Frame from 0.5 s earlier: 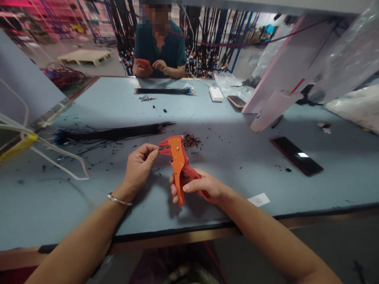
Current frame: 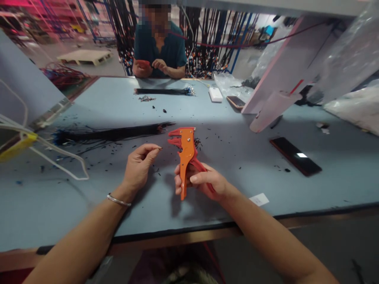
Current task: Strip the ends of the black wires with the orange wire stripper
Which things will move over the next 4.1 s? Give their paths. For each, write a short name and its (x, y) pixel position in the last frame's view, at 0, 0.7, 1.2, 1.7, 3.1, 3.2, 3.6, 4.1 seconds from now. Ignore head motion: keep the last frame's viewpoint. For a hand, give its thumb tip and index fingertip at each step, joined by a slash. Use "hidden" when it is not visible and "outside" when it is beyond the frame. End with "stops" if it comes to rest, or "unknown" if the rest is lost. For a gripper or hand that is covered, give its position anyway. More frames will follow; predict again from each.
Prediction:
orange and red wire stripper: (187, 154) (178, 162) (179, 163) (179, 163) (181, 158) (181, 158) (184, 156) (180, 159)
right hand: (191, 181)/(178, 173) (182, 193)/(175, 183) (181, 190)/(177, 185) (178, 189)/(180, 188) (177, 177)/(182, 178) (178, 176)/(182, 178) (185, 170)/(186, 172) (183, 181)/(175, 177)

